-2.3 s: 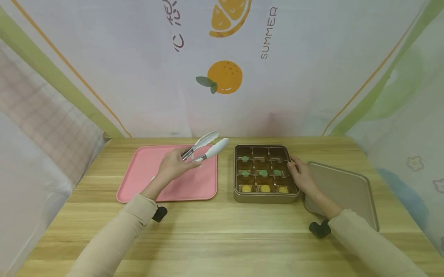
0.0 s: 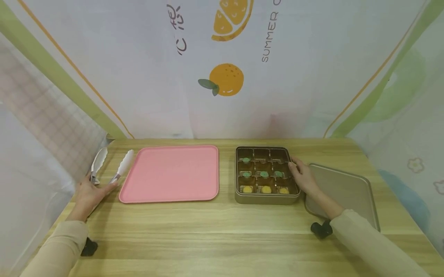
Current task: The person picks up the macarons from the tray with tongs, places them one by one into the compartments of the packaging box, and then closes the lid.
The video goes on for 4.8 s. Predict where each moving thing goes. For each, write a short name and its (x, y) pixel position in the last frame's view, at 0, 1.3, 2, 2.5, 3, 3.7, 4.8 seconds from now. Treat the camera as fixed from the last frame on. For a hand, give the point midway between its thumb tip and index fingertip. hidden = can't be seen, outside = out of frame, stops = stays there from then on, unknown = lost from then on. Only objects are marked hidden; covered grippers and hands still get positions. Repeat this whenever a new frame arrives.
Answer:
square gold tin lid: (343, 197) (339, 197) (339, 195) (340, 196) (341, 197) (349, 198) (325, 164)
left hand: (101, 177) (260, 164) (319, 186) (317, 186) (316, 186) (321, 189) (288, 164)
right hand: (288, 159) (345, 175) (379, 195) (373, 197) (372, 200) (383, 201) (359, 166)

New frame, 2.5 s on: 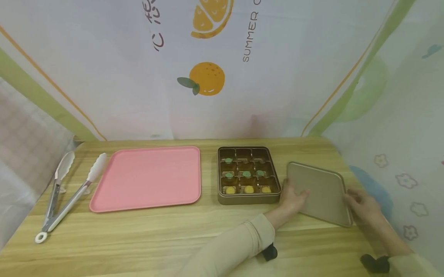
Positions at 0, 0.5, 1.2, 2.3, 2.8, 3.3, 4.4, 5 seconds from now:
square gold tin lid: (318, 193) (319, 194) (326, 195) (304, 163) (300, 153) (286, 156) (254, 162) (251, 165)
left hand: (297, 184) (296, 185) (300, 188) (269, 164) (258, 156) (240, 153) (219, 154) (220, 158)
right hand: (347, 192) (346, 195) (355, 196) (335, 163) (329, 158) (309, 160) (281, 161) (277, 165)

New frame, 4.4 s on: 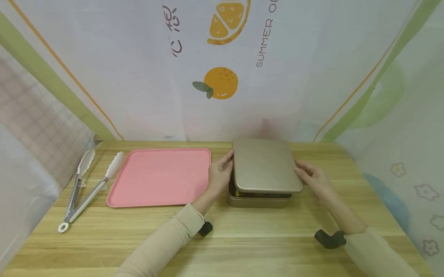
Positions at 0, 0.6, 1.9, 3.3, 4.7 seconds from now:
square gold tin lid: (265, 165) (262, 168) (259, 170) stops
left hand: (230, 156) (231, 160) (228, 163) (228, 165) (229, 157)
right hand: (292, 165) (287, 170) (283, 172) (283, 174) (283, 165)

